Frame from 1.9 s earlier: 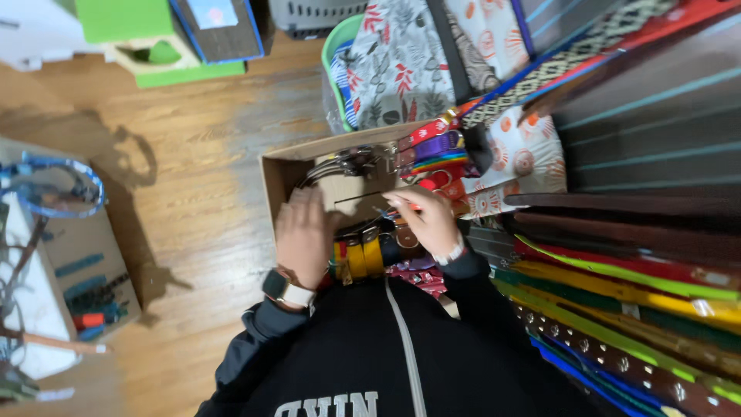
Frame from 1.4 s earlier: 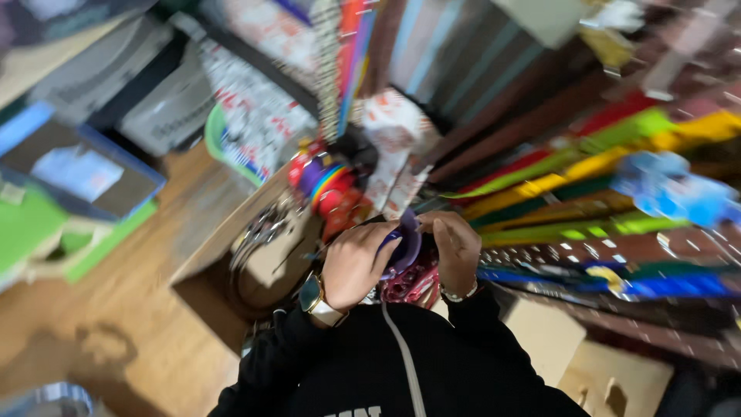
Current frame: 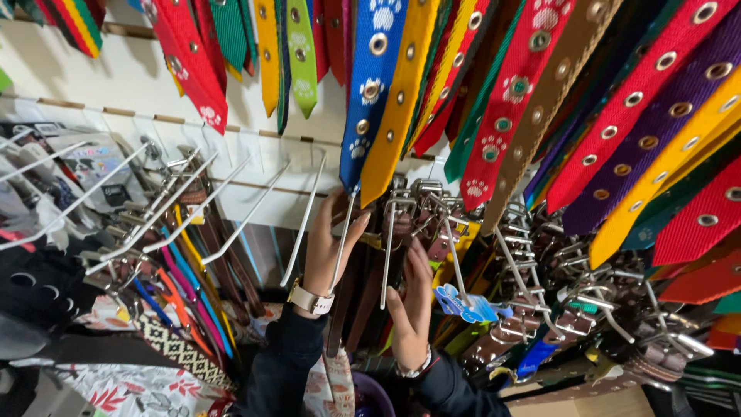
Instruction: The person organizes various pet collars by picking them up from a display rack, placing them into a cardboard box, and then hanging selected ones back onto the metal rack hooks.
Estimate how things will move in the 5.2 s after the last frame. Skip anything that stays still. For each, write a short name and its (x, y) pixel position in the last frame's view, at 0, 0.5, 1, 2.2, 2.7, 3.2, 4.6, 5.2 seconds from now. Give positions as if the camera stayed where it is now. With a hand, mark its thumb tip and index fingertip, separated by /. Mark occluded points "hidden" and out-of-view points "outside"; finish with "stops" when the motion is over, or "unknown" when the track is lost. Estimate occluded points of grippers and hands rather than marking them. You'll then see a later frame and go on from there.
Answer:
bunch of brown leather collars: (353, 249) (355, 241) (344, 252) (327, 327) (327, 393) outside outside outside
bunch of brown leather collars with yellow tag: (397, 226) (400, 225) (395, 247) (390, 334) (382, 375) (341, 408) outside outside
left hand: (365, 216)/(350, 185) (366, 215)/(354, 200) (351, 261)/(349, 230) (357, 350)/(321, 279) (360, 410)/(328, 352) outside outside outside
right hand: (393, 289)/(409, 251) (389, 242)/(412, 221) (376, 260)/(383, 234) (362, 379)/(402, 297) outside/(376, 334) outside outside outside

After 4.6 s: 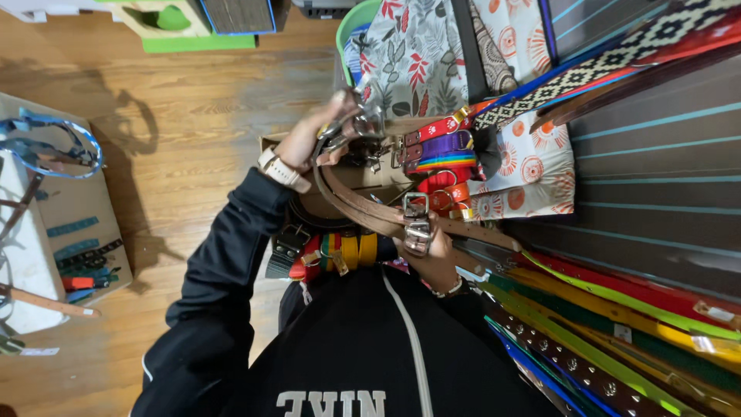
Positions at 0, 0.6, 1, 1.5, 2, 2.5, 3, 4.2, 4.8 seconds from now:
bunch of brown leather collars: (336, 162) (326, 193) (334, 190) (312, 165) (307, 168) (306, 183) (304, 177) (304, 153) (304, 153)
bunch of brown leather collars with yellow tag: (417, 229) (459, 219) (456, 223) (456, 217) (477, 222) (485, 220) (487, 220) (437, 217) (370, 198)
left hand: (326, 90)/(359, 107) (377, 154)/(355, 169) (377, 152)/(353, 154) (387, 214)/(385, 159) (388, 237)/(397, 182) (396, 229)/(389, 209) (379, 201)/(370, 188) (355, 213)/(346, 217) (412, 218)/(411, 215)
right hand: (394, 241)/(418, 218) (421, 228)/(428, 221) (419, 232)/(439, 203) (420, 226)/(429, 213) (440, 225)/(458, 209) (453, 222)/(474, 206) (452, 221)/(473, 206) (408, 231)/(427, 212) (375, 245)/(396, 191)

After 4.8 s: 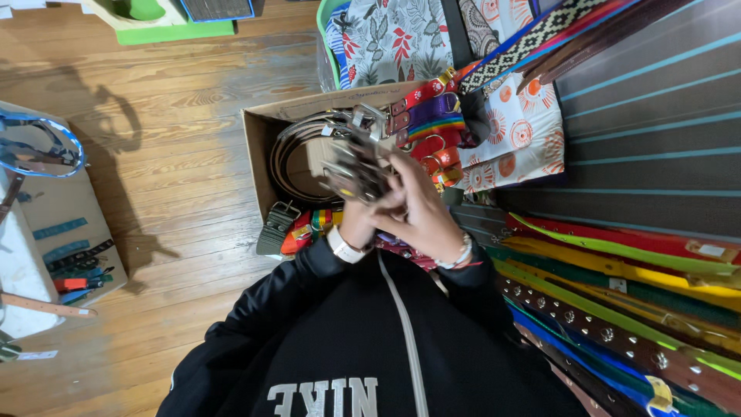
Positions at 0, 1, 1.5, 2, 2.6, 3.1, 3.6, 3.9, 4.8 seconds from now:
bunch of brown leather collars with yellow tag: (359, 168) (320, 164) (342, 144) (339, 165) (333, 167) (335, 166) (333, 170) (332, 172) (305, 171)
left hand: (403, 186)/(402, 183) (334, 128)/(326, 120) (353, 123)/(337, 96) (338, 160)/(342, 134) (336, 149)/(345, 146) (339, 152)/(336, 130) (323, 154)/(329, 127) (322, 163)/(328, 135) (311, 260)/(318, 243)
right hand: (367, 215)/(385, 159) (420, 218)/(410, 194) (366, 174)/(361, 157) (357, 164)/(350, 173) (349, 212)/(331, 199) (358, 156)/(353, 143) (364, 148)/(360, 137) (370, 158)/(361, 144) (441, 265)/(431, 257)

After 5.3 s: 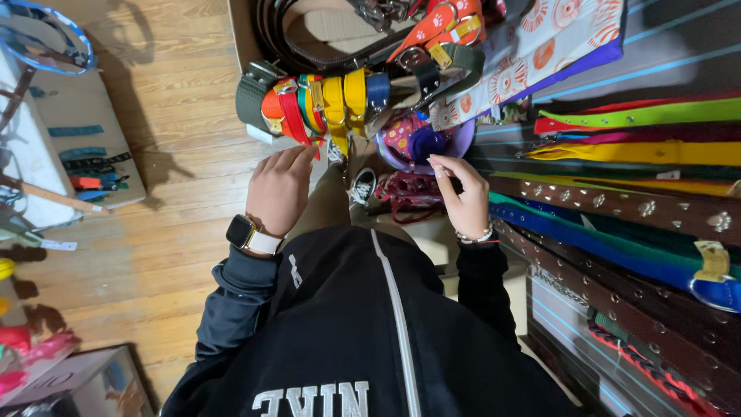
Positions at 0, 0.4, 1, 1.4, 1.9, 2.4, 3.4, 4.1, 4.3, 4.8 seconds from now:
tan studded leather collar: (345, 179) (345, 179) (345, 179) (345, 179) (345, 179) (345, 179) (334, 184) (352, 179) (362, 163) (382, 158)
left hand: (307, 165)/(314, 149) (320, 173)/(326, 158) (336, 185)/(341, 176) (321, 190)/(323, 183) (296, 225)/(295, 201) (302, 224)/(305, 189) (322, 198)/(328, 186) (323, 192)/(329, 180) (320, 187)/(324, 177) (361, 165)/(360, 168)
right hand: (439, 168)/(430, 156) (432, 184)/(426, 172) (410, 207)/(412, 194) (394, 209)/(400, 200) (357, 213)/(362, 207) (346, 206)/(348, 204) (334, 177)/(338, 179) (351, 173)/(353, 175) (365, 160)/(368, 163) (392, 167)/(391, 161)

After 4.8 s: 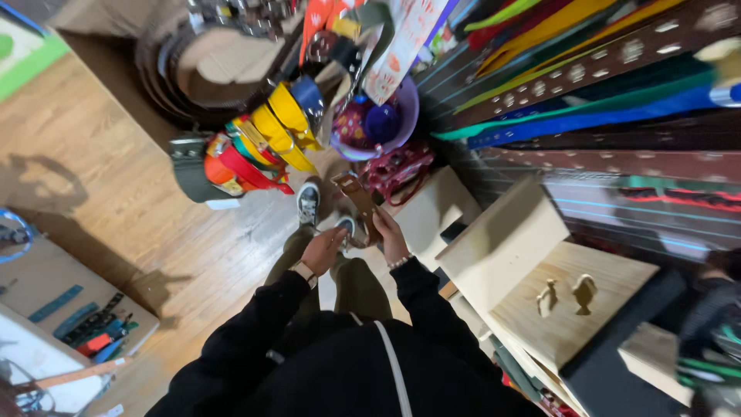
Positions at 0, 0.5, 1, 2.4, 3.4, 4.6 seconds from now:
tan studded leather collar: (361, 208) (391, 238) (366, 137) (361, 98) hidden hidden
bunch of red and lime green collars: (509, 12) (509, 12) (509, 12) (509, 12) (509, 12) outside
left hand: (345, 229)/(347, 230) (445, 303)/(477, 243) (378, 88)/(341, 55) (347, 106)/(369, 89) outside unknown
right hand: (376, 210)/(372, 202) (450, 240)/(434, 231) (419, 217)/(410, 199) (370, 112)/(355, 103) outside unknown

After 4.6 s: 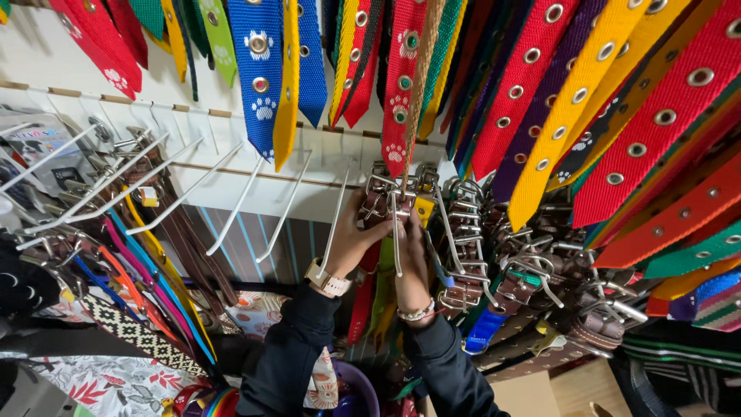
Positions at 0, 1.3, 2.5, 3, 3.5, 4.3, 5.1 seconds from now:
bunch of red and lime green collars: (382, 237) (392, 317) (348, 384) outside outside outside outside
left hand: (396, 223)/(371, 184) (376, 333)/(375, 269) outside/(335, 400) outside outside outside outside
right hand: (397, 220)/(411, 202) (410, 334)/(435, 297) outside/(362, 370) outside outside outside outside

